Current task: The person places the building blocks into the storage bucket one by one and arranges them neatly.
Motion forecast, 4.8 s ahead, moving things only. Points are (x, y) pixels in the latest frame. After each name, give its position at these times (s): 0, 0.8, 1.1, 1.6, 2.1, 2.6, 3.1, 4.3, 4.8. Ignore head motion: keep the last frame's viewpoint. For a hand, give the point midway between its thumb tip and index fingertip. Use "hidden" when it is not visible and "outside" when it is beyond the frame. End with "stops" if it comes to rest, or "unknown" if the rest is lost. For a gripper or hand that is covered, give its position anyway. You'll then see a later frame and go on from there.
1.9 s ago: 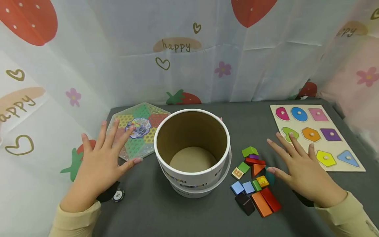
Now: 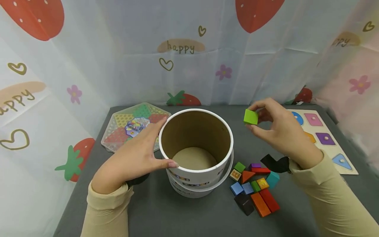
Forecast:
lime green block: (251, 117) (193, 167) hidden hidden hidden hidden hidden hidden hidden
natural wood cube with orange print: (235, 175) (235, 175) (235, 175) (234, 174) (235, 166) (255, 121) (211, 138) (178, 161) (178, 161)
green cube: (240, 167) (240, 167) (240, 167) (240, 167) (240, 167) (240, 167) (240, 167) (240, 169) (238, 148)
right hand: (240, 121) (209, 129) (236, 132) (221, 169) (222, 165) (243, 124) (207, 142) (230, 167) (230, 147)

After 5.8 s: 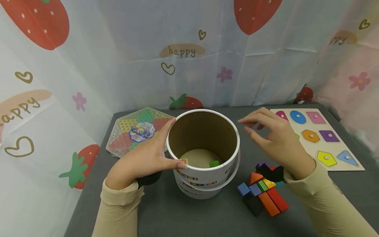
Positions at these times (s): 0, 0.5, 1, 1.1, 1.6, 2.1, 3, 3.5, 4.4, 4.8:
purple block: (262, 167) (261, 167) (262, 166) (261, 158) (226, 129) (211, 153) stops
light blue cube: (243, 190) (243, 190) (243, 190) (243, 190) (243, 190) (243, 190) (241, 189) (250, 146) (197, 164) hidden
orange triangular block: (255, 177) (255, 177) (255, 177) (255, 177) (255, 177) (255, 177) (255, 177) (255, 177) (255, 177) (247, 173)
right hand: (235, 130) (249, 167) (250, 166) (249, 158) (218, 133) (207, 138) (230, 189) (239, 146) (218, 126) (238, 167)

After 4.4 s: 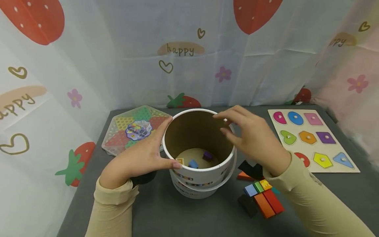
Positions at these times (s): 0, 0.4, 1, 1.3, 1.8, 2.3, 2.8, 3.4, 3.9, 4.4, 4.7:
orange triangular block: (244, 176) (244, 174) (245, 144) (245, 119) (200, 153) hidden hidden hidden hidden hidden hidden
teal triangular block: (276, 191) (276, 191) (276, 191) (276, 191) (276, 191) (276, 191) (279, 186) (280, 186) (275, 144) (208, 138) (192, 162)
right hand: (215, 127) (235, 167) (234, 142) (234, 120) (204, 136) (258, 158) (264, 181) (264, 180) (259, 145) (202, 137) (210, 131)

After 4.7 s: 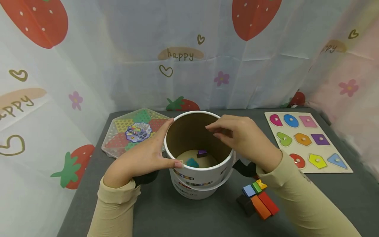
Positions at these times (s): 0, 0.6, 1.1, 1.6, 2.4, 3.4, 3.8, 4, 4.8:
red flat block: (258, 172) (255, 168) (255, 157) (224, 129) hidden (187, 165) stops
red rectangular block: (269, 203) (269, 203) (269, 203) (269, 203) (269, 203) (271, 201) (276, 203) (280, 199) (211, 137)
right hand: (209, 132) (243, 166) (245, 152) (219, 127) (247, 154) (259, 193) (262, 199) (265, 195) (215, 143)

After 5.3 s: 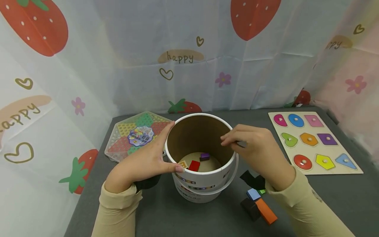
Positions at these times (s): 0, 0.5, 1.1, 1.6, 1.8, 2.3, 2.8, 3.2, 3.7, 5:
orange rectangular block: (266, 211) (266, 211) (271, 204) (255, 145) (225, 139) (208, 142) (207, 162) stops
yellow printed cube: (266, 185) (266, 185) (266, 185) (266, 185) (266, 185) (266, 185) (266, 185) (266, 185) (266, 166) hidden
right hand: (221, 142) (252, 194) (255, 191) (248, 149) (225, 144) (211, 145) (239, 143) (256, 178) (257, 165) (246, 159)

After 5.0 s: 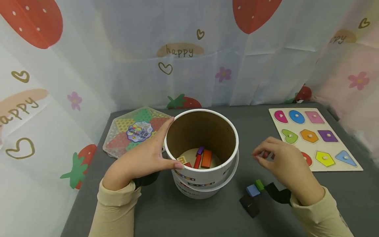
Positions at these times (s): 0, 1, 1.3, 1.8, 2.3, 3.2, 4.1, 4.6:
small green block: (259, 185) (271, 155) (249, 140) (191, 159) stops
light blue cube: (253, 190) (253, 190) (253, 190) (249, 179) (246, 172) (256, 141) (188, 152) (188, 152)
right hand: (246, 157) (255, 156) (234, 143) (216, 136) (235, 162) (242, 141) (235, 178) (234, 206)

